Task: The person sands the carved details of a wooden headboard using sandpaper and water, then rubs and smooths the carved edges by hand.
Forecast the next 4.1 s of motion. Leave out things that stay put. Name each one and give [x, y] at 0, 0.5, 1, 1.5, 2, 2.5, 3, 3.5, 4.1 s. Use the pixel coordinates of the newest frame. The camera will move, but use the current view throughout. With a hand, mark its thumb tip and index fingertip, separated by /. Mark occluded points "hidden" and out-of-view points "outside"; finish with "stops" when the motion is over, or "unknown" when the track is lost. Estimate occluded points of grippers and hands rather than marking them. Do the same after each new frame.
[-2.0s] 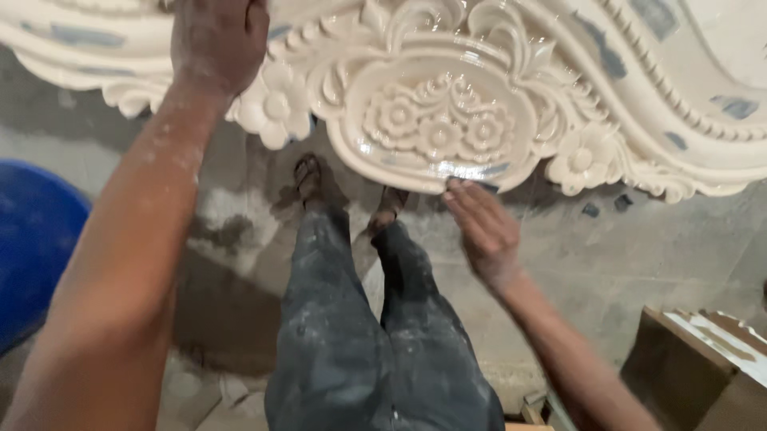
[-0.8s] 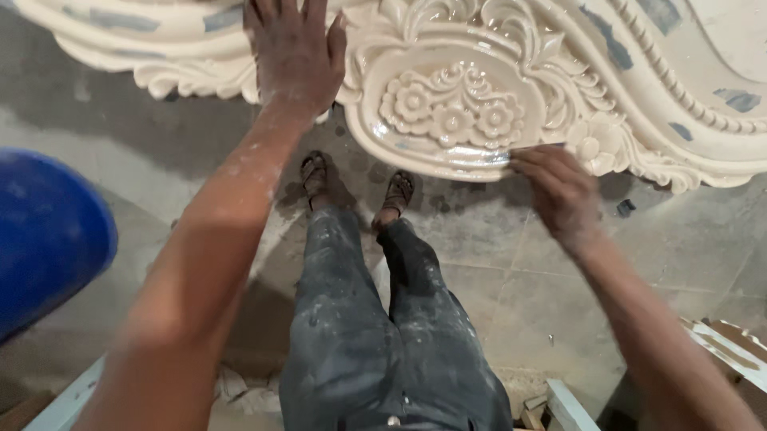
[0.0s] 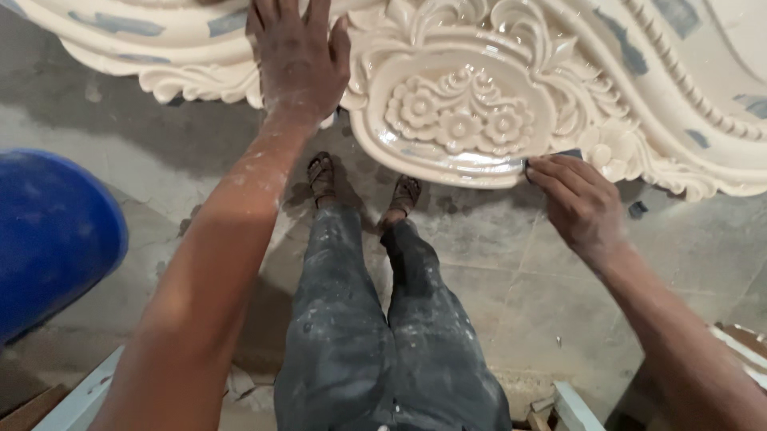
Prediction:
small dark sandpaper piece: [551, 160] [501, 161] [507, 160] [525, 159] [502, 165] [502, 171] [497, 168] [541, 157] [508, 166]
left hand: [338, 27]/outside [338, 16]/outside [335, 23]/[317, 8] [328, 30]/[316, 5] [333, 29]/outside [339, 27]/outside [331, 27]/outside [334, 29]/outside [333, 31]/outside
right hand: [542, 179]/[526, 168] [497, 180]/[485, 166] [513, 184]/[501, 169] [528, 182]/[519, 156] [504, 188]/[490, 167] [501, 177]/[495, 160] [508, 185]/[501, 162] [533, 174]/[527, 156] [521, 188]/[505, 166]

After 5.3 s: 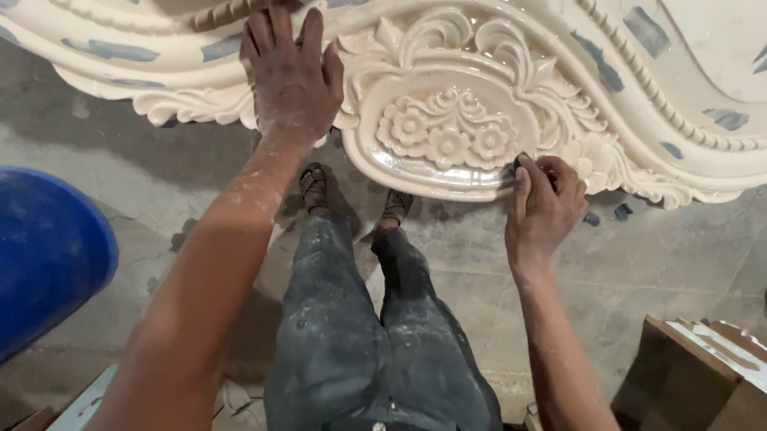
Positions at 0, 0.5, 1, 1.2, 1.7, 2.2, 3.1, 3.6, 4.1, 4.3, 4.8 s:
small dark sandpaper piece: [520, 165] [535, 145] [533, 104] [542, 139] [496, 103] [393, 94] [359, 115] [355, 96] [358, 125] [404, 76] [394, 175]
left hand: [330, 51]/[310, 14] [328, 49]/[311, 14] [338, 67]/[312, 31] [334, 54]/[312, 20] [339, 50]/[319, 14] [342, 59]/[323, 23] [343, 64]/[329, 23] [328, 46]/[314, 15] [330, 45]/[317, 19] [335, 45]/[310, 12] [343, 43]/[311, 3]
right hand: [513, 168]/[520, 154] [530, 142]/[541, 144] [536, 112]/[549, 112] [533, 135]/[545, 139] [488, 104]/[510, 104] [401, 103]/[398, 89] [373, 132]/[359, 124] [403, 108]/[363, 121] [386, 141]/[368, 140] [391, 89]/[403, 69] [399, 181]/[405, 174]

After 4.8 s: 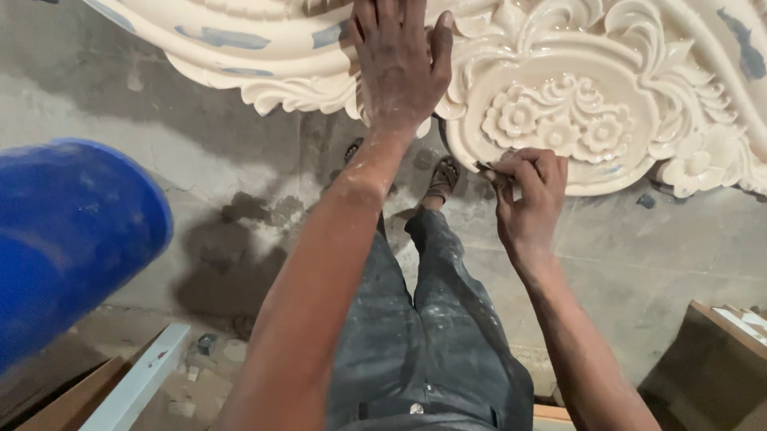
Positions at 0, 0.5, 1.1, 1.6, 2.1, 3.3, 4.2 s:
small dark sandpaper piece: [490, 170] [469, 160] [555, 183] [615, 192] [669, 166] [675, 178] [681, 184]
left hand: [446, 24]/outside [441, 23]/outside [444, 34]/outside [444, 28]/outside [433, 31]/outside stops
right hand: [493, 177]/[504, 170] [471, 153]/[477, 148] [568, 197]/[547, 188] [610, 202]/[598, 201] [665, 172]/[678, 168] [635, 202]/[674, 175] [649, 209]/[686, 173]

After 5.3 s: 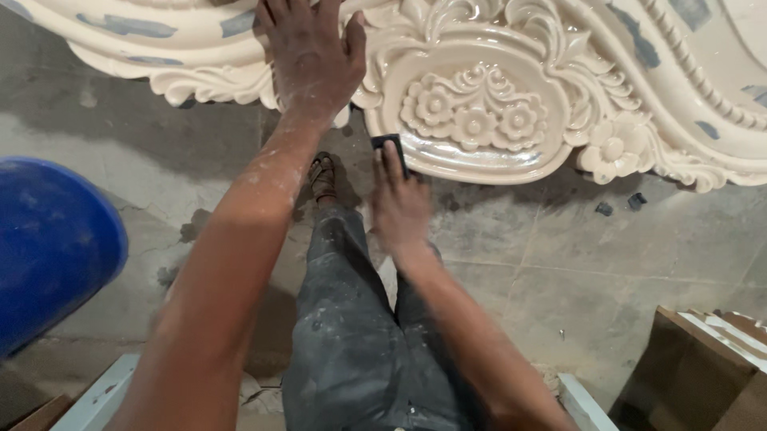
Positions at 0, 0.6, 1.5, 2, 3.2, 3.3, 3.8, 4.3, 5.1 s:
small dark sandpaper piece: [388, 150] [380, 129] [461, 169] [486, 119] [478, 68] [445, 98] [477, 126] [442, 111] [409, 80]
left hand: [351, 22]/outside [354, 23]/outside [360, 33]/[337, 4] [356, 30]/[337, 7] [382, 45]/[369, 8] [370, 48]/outside [587, 199]/[615, 156] [501, 132]/[460, 100] [424, 80]/[396, 62]
right hand: [379, 192]/[385, 155] [379, 187]/[373, 141] [498, 196]/[454, 166] [472, 164]/[475, 119] [467, 113]/[471, 74] [450, 142]/[435, 103] [485, 166]/[487, 120] [456, 144]/[449, 100] [441, 102]/[436, 80]

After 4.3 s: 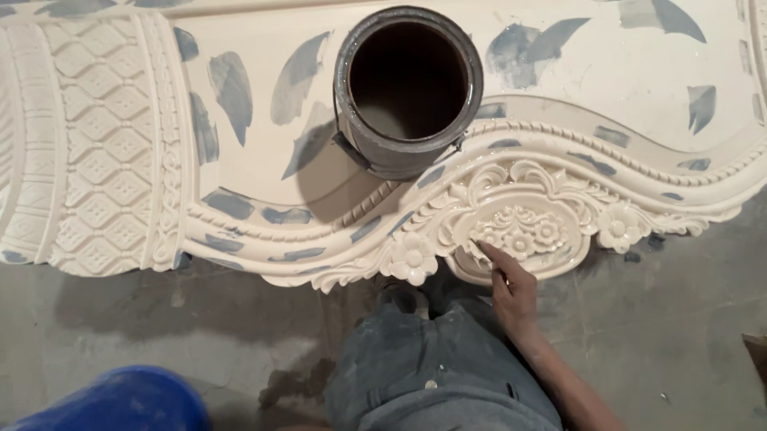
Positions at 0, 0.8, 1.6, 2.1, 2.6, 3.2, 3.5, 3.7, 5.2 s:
small dark sandpaper piece: [482, 249] [467, 243] hidden hidden [419, 214] [417, 211] [417, 209] hidden hidden
left hand: [526, 259]/[494, 243] [481, 246]/[458, 235] [426, 115]/[431, 108] [428, 184]/[473, 139] [424, 241]/[434, 217] [429, 247]/[446, 223] [429, 243]/[448, 225] [438, 254]/[456, 230] [441, 277]/[456, 268]
right hand: [496, 268]/[485, 243] [489, 251]/[480, 238] [508, 192]/[514, 172] [506, 189]/[513, 167] [507, 190]/[513, 168] [511, 192]/[517, 172] [513, 197]/[518, 172] [513, 195]/[519, 173] [517, 192]/[520, 172]

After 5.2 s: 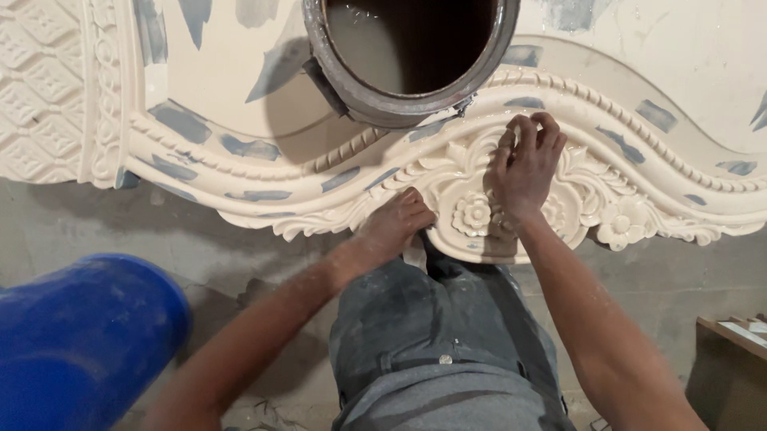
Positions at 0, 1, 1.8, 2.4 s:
left hand: [412, 231]/[430, 223] [420, 228]/[436, 215] [393, 200]/[402, 187] [372, 216]/[385, 202]

